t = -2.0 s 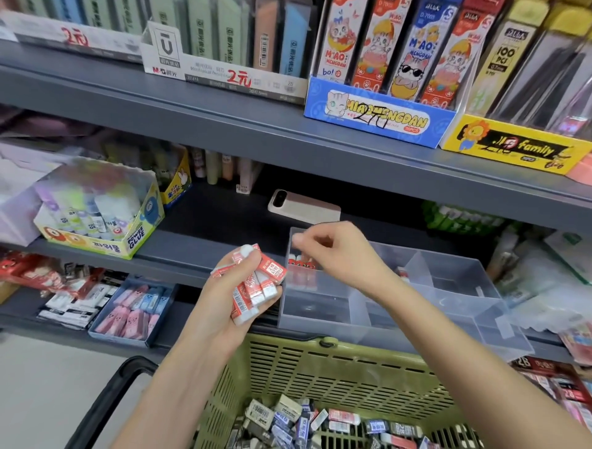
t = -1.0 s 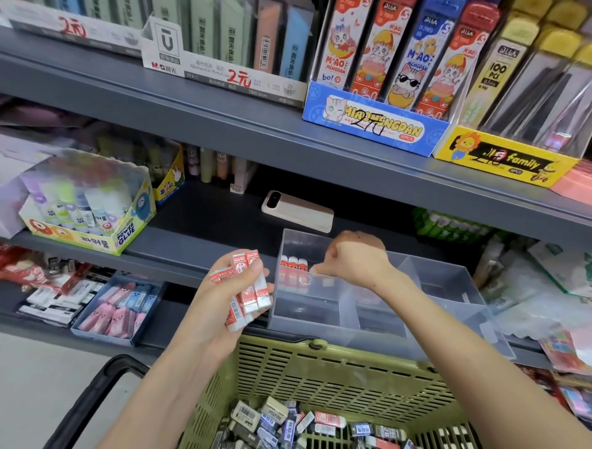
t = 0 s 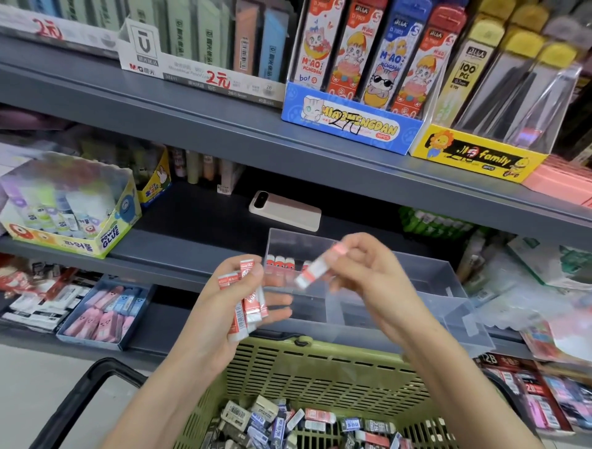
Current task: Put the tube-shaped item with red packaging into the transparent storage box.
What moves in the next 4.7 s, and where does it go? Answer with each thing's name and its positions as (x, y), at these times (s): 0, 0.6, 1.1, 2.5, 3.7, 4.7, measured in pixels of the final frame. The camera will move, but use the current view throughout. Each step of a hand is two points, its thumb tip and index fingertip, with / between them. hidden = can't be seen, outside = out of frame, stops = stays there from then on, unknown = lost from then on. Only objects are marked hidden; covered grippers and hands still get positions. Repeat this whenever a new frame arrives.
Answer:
bunch of red-and-white erasers: (243, 298) (282, 296) (291, 294) (284, 305) (295, 307) (282, 305)
red-and-white stick eraser: (321, 265) (374, 269) (371, 275) hidden hidden hidden
red-and-white stick eraser: hidden hidden hidden hidden (327, 280) (352, 258)
left hand: (262, 271)/(266, 261) (305, 270)/(305, 257) (309, 265)/(314, 258) (303, 275)/(309, 266) (315, 273)/(315, 269) (295, 268)/(307, 263)
right hand: (325, 259)/(334, 249) (378, 257)/(389, 262) (372, 257)/(387, 270) (336, 268)/(348, 276) (327, 287)/(329, 308) (350, 245)/(356, 265)

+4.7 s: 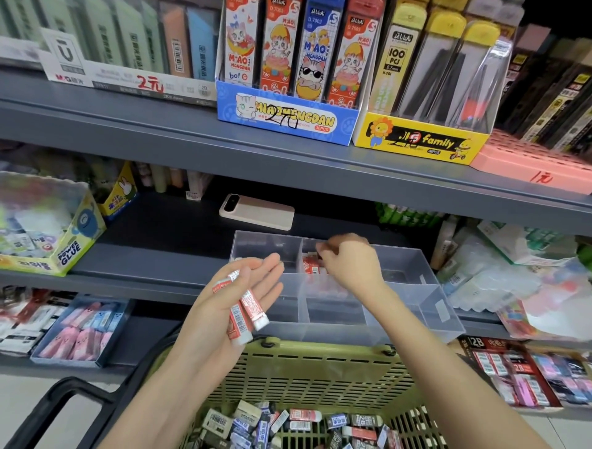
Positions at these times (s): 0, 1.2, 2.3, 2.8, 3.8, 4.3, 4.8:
bunch of red-and-white erasers: (240, 307) (254, 318) hidden hidden hidden hidden hidden
red-and-white stick eraser: hidden hidden (276, 287) (339, 261) hidden hidden hidden
left hand: (250, 269)/(266, 262) (263, 272)/(279, 275) (271, 276)/(258, 282) (288, 311)/(279, 288) (259, 321)/(254, 294) (218, 391)/(224, 369) (238, 417)/(241, 395)
right hand: (317, 241)/(325, 261) (344, 232)/(349, 226) (287, 296)/(286, 293) (334, 246)/(343, 243) (328, 311)/(325, 313) (300, 430)/(310, 416) (296, 441)/outside

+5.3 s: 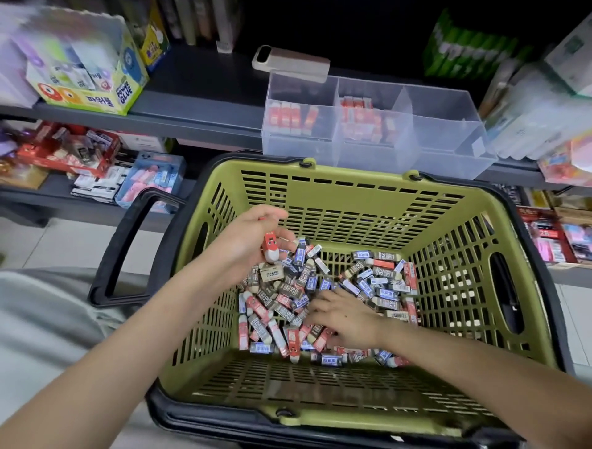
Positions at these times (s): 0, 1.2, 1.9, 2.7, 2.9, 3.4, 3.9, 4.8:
bunch of red tube erasers: (271, 246) (272, 264) (271, 256) (242, 209) (247, 217) (261, 252) (228, 208) (236, 104)
left hand: (275, 217)/(288, 215) (293, 223)/(297, 242) (289, 262)/(279, 249) (279, 195)/(266, 197) (280, 207)/(266, 208) (291, 224)/(303, 230) (244, 185)/(248, 177) (241, 67)/(243, 75)
right hand: (327, 345)/(304, 320) (330, 339)/(322, 325) (286, 299)/(286, 297) (258, 345)/(272, 330) (267, 314)/(274, 313) (255, 250)/(269, 190) (250, 305)/(267, 302) (320, 85)/(326, 73)

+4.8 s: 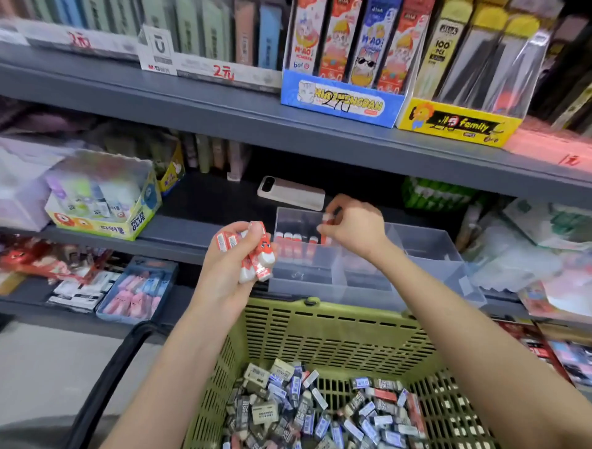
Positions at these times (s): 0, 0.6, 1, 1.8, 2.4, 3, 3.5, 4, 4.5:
bunch of red tube erasers: (250, 253) (252, 245) (260, 247) (248, 237) (250, 236) (249, 244) (248, 248) (248, 247) (245, 243)
red tube eraser: (327, 229) (322, 242) hidden hidden (323, 241) (323, 241) hidden hidden hidden
red tube eraser: hidden hidden (282, 242) (321, 230) (334, 220) (330, 219) (318, 235) (316, 241) hidden
left hand: (259, 226)/(257, 225) (261, 222)/(260, 219) (283, 225)/(284, 226) (269, 214)/(266, 217) (271, 212)/(268, 214) (267, 220)/(264, 222) (267, 226)/(262, 226) (265, 224)/(264, 226) (262, 219)/(262, 216)
right hand: (321, 223)/(326, 213) (319, 221)/(325, 225) (271, 254)/(275, 232) (315, 226)/(322, 221) (329, 219)/(329, 209) (319, 207)/(316, 198) (314, 221)/(309, 215) (311, 229)/(307, 228) (262, 250)/(269, 254)

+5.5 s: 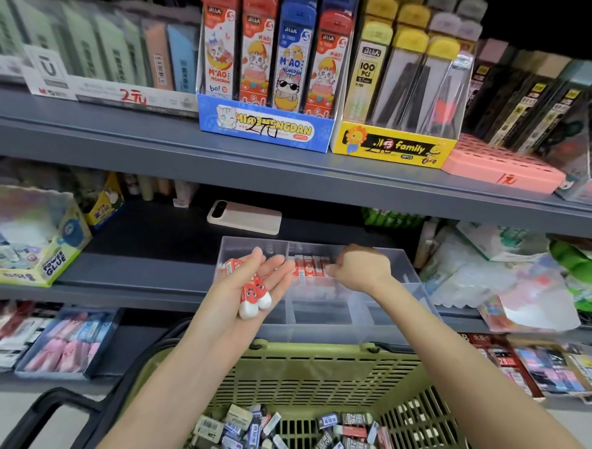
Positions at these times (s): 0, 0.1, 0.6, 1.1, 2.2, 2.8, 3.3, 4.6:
bunch of red tube erasers: (250, 288) (254, 286) (241, 296) (163, 293) hidden hidden hidden hidden
red tube eraser: hidden hidden (268, 276) (226, 270) stops
red tube eraser: hidden hidden hidden hidden (249, 266) (236, 272) stops
red tube eraser: hidden hidden hidden hidden (178, 278) (190, 263) (264, 254) (246, 278)
left hand: (263, 251)/(269, 256) (263, 248)/(272, 254) (249, 252)/(268, 253) (174, 273)/(180, 267) (174, 262)/(191, 257) (180, 255)/(173, 252) (218, 279)/(205, 255) (203, 381)/(196, 346)
right hand: (329, 260)/(343, 270) (333, 253)/(345, 267) (284, 282)/(281, 289) (228, 258)/(234, 263) (250, 252)/(252, 260) (235, 238)/(231, 259) (283, 243)/(271, 241) (262, 430)/(256, 415)

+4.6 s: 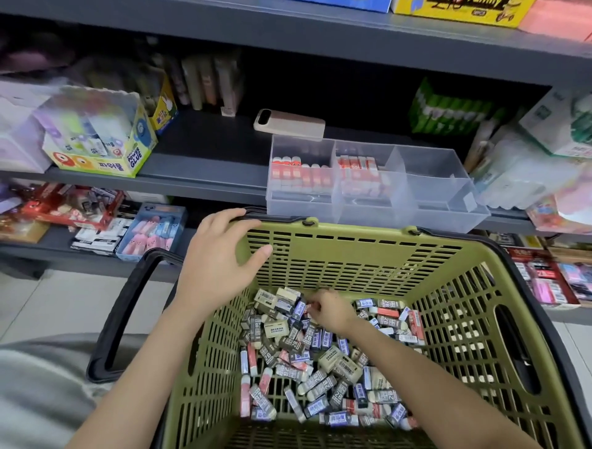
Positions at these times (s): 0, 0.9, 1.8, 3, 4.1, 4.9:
small bunch of red erasers: hidden (324, 293) (301, 295) (292, 276) (232, 275) (233, 273)
left hand: (268, 244)/(259, 221) (335, 274)/(341, 277) (315, 275)/(318, 271) (316, 258)/(318, 256) (257, 253)/(262, 242) (258, 253)/(262, 241)
right hand: (309, 305)/(304, 296) (406, 324)/(402, 321) (357, 304)/(359, 304) (342, 326)/(342, 332) (285, 367)/(289, 333) (282, 367)/(307, 346)

